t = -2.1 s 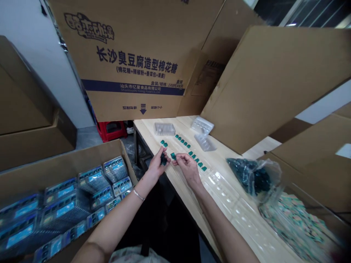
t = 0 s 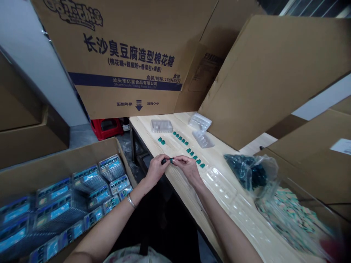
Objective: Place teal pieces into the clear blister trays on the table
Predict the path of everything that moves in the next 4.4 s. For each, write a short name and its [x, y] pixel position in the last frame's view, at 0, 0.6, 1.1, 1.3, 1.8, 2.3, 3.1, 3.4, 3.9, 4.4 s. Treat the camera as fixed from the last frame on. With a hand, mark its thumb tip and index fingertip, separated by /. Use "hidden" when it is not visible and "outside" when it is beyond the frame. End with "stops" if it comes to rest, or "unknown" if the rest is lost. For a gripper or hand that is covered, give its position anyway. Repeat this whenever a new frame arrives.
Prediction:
small teal piece: [171, 161] [166, 145] stops
left hand: [170, 160]/[170, 160] [166, 157]/[167, 160] [167, 158]/[167, 159] [166, 157]/[168, 155] [163, 152]/[163, 152] [153, 143]/[158, 145] [158, 149]/[161, 150] [166, 153]/[168, 153] [174, 158]/[174, 154] [173, 159]/[175, 156]
right hand: [174, 160]/[174, 157] [167, 145]/[164, 144] [167, 145]/[165, 148] [167, 145]/[163, 144] [166, 145]/[163, 147] [166, 145]/[164, 142] [165, 164]/[164, 162] [176, 156]/[176, 154] [178, 156]/[176, 153] [176, 158]/[173, 155]

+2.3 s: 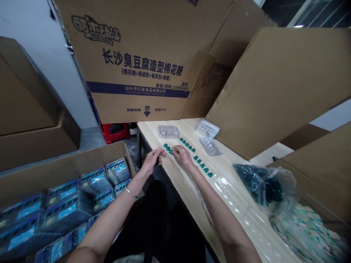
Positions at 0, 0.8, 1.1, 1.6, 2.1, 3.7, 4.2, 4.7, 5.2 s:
handful of teal pieces: hidden [167, 166] [169, 174] [171, 166] [173, 166] hidden hidden hidden hidden
small teal piece: hidden hidden [181, 163] [182, 163] [182, 166] [175, 155] stops
left hand: [161, 149]/[165, 152] [166, 156]/[169, 157] [174, 160]/[175, 161] [182, 165]/[181, 162] [180, 166]/[183, 163] [173, 167]/[173, 167] [171, 166]/[174, 169] stops
right hand: [173, 152]/[171, 148] [173, 172]/[171, 169] [184, 164]/[183, 161] [186, 164]/[184, 160] [184, 166]/[180, 162] [176, 156]/[172, 157] [177, 155]/[173, 157] [176, 154]/[174, 152] [178, 154]/[175, 154]

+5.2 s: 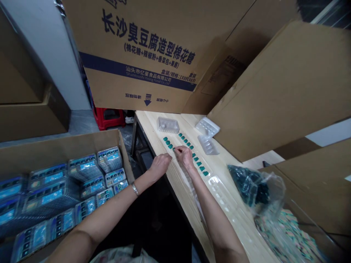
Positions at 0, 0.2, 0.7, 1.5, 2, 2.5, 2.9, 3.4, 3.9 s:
handful of teal pieces: hidden hidden hidden hidden hidden [160, 151] [163, 156] [169, 161] [171, 160]
left hand: [169, 160]/[170, 163] [168, 160]/[169, 163] [173, 153]/[175, 152] [170, 155]/[174, 154] [168, 158]/[170, 160] [168, 149]/[170, 150] [165, 146]/[170, 147] [172, 152]/[175, 151] [183, 160]/[181, 159]
right hand: [176, 149]/[174, 150] [175, 151]/[172, 153] [180, 146]/[180, 146] [179, 148]/[177, 148] [174, 152]/[171, 153] [174, 152]/[171, 149] [170, 162]/[167, 154] [181, 159]/[181, 157] [188, 159]/[185, 156]

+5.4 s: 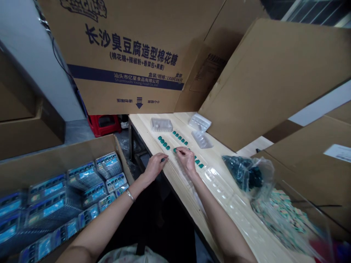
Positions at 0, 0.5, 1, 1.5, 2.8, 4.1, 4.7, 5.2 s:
handful of teal pieces: [163, 160] [163, 160] [161, 160] [169, 164] [178, 178] [171, 177] [166, 170] [168, 170]
small teal piece: hidden hidden hidden [182, 165] [201, 175] [182, 180] [180, 170] [179, 158]
left hand: [170, 160]/[171, 159] [169, 160]/[169, 158] [162, 149]/[167, 150] [170, 154]/[174, 156] [184, 178]/[183, 173] [180, 178]/[182, 175] [177, 171]/[176, 169] [174, 169]/[177, 168]
right hand: [176, 151]/[174, 151] [173, 153]/[168, 152] [167, 166]/[164, 161] [181, 167]/[181, 162] [205, 175]/[204, 169] [183, 182]/[182, 176] [183, 171]/[182, 168] [179, 159]/[176, 158]

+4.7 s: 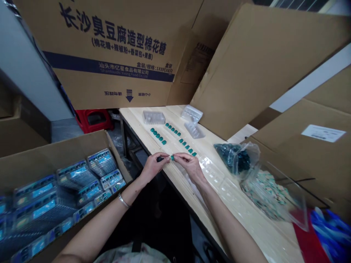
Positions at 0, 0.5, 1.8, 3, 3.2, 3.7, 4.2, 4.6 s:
small teal piece: [172, 157] [172, 148] [168, 148] stops
right hand: [175, 158]/[174, 155] [172, 148]/[169, 147] [167, 148]/[165, 149] [174, 157]/[172, 155] [175, 158]/[173, 157] [178, 158]/[175, 159] [177, 160]/[173, 160] [177, 162]/[172, 161]

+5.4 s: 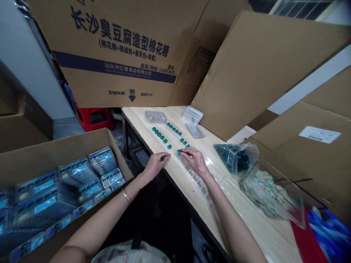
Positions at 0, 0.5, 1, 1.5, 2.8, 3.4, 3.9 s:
small teal piece: [179, 152] [173, 150] [172, 150] hidden [173, 150] stops
left hand: [171, 157]/[172, 157] [169, 160]/[173, 162] [169, 160]/[173, 161] [160, 146]/[165, 148] [173, 155]/[176, 155] [174, 156]/[174, 155] [173, 158]/[171, 157]
right hand: [180, 153]/[178, 151] [174, 150]/[172, 152] [174, 150]/[171, 151] [172, 152]/[170, 150] [177, 156]/[175, 152] [178, 159]/[176, 154] [181, 156]/[180, 154]

